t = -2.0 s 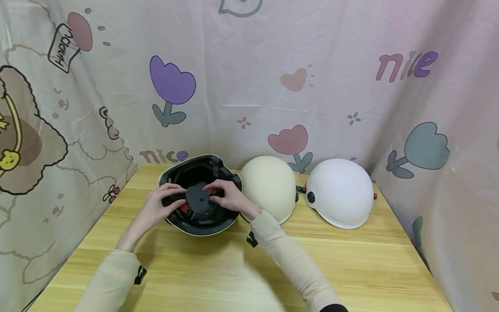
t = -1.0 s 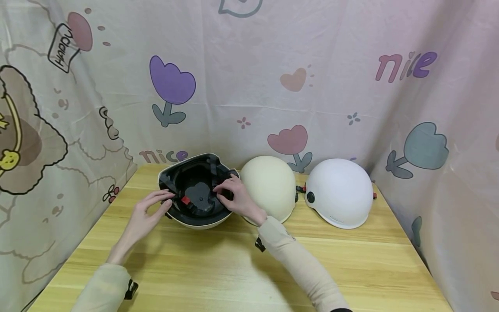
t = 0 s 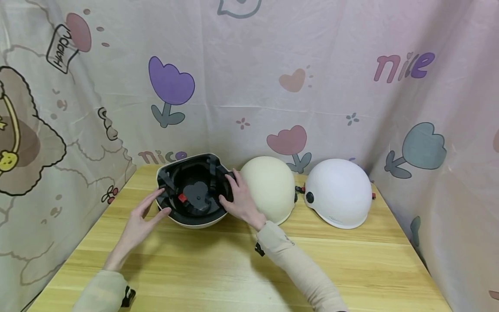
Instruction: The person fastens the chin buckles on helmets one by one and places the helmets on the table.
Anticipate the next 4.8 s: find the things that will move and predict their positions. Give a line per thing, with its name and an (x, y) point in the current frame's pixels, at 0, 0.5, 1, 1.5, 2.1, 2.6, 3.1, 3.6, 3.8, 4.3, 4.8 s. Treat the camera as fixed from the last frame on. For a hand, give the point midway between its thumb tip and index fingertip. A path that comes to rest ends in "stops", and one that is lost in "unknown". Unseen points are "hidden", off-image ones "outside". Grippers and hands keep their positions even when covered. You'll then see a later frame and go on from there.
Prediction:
pale grey-white helmet: (195, 191) (193, 190) (191, 190) (190, 190) (190, 190) (186, 189) (185, 187) (189, 187) (191, 187) (192, 185) (196, 184)
left hand: (157, 202) (153, 198) (149, 194) (152, 197) (152, 195) (149, 196) (152, 195) (159, 193) stops
right hand: (217, 186) (218, 186) (219, 187) (217, 190) (217, 192) (211, 195) (209, 192) (210, 192) (208, 189) (192, 187) (173, 185)

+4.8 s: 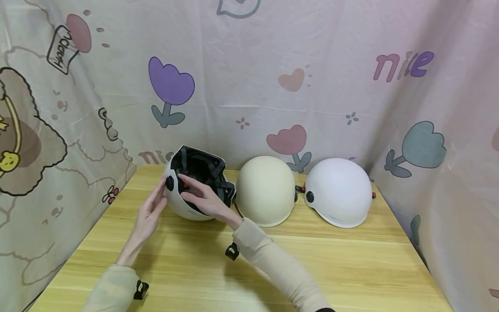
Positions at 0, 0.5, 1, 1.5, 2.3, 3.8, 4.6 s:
right hand: (173, 185) (169, 182) (170, 177) (177, 172) (190, 165) (211, 159) (219, 159)

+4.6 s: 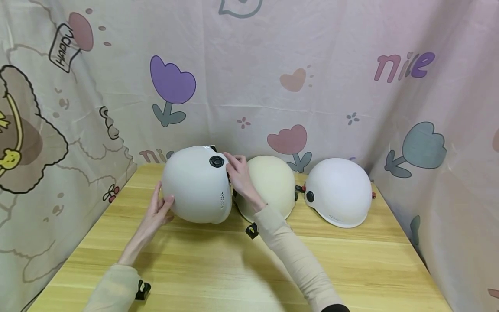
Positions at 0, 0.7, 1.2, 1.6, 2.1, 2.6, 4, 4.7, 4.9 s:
pale grey-white helmet: (196, 185) (197, 186) (196, 186) (192, 191) (192, 192) (189, 192) stops
right hand: (220, 158) (216, 161) (218, 164) (215, 170) (209, 175) (202, 181) (205, 182) (203, 186) (203, 187)

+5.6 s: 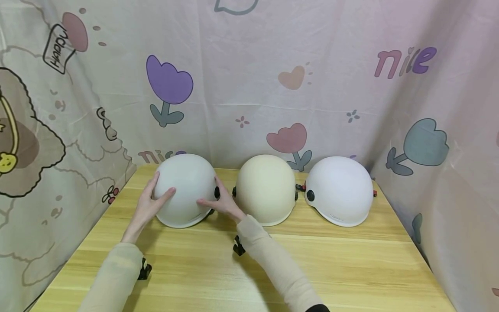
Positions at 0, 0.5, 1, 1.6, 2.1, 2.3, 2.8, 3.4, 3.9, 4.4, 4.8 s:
left hand: (156, 180) (155, 179) (155, 179) (156, 179) (161, 181) (165, 181) (181, 184) (209, 188) (228, 189) (237, 189) (238, 190)

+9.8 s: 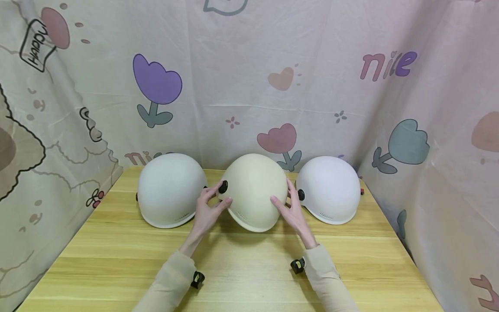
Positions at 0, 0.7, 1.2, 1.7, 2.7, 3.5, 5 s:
cream helmet: (254, 192) (255, 190) (255, 188) (255, 187) (255, 187) (257, 185) (260, 183)
left hand: (221, 191) (223, 189) (222, 185) (223, 182) (224, 175) (231, 170) (233, 170)
right hand: (275, 188) (274, 185) (275, 184) (272, 183) (269, 181) (270, 178) (262, 172)

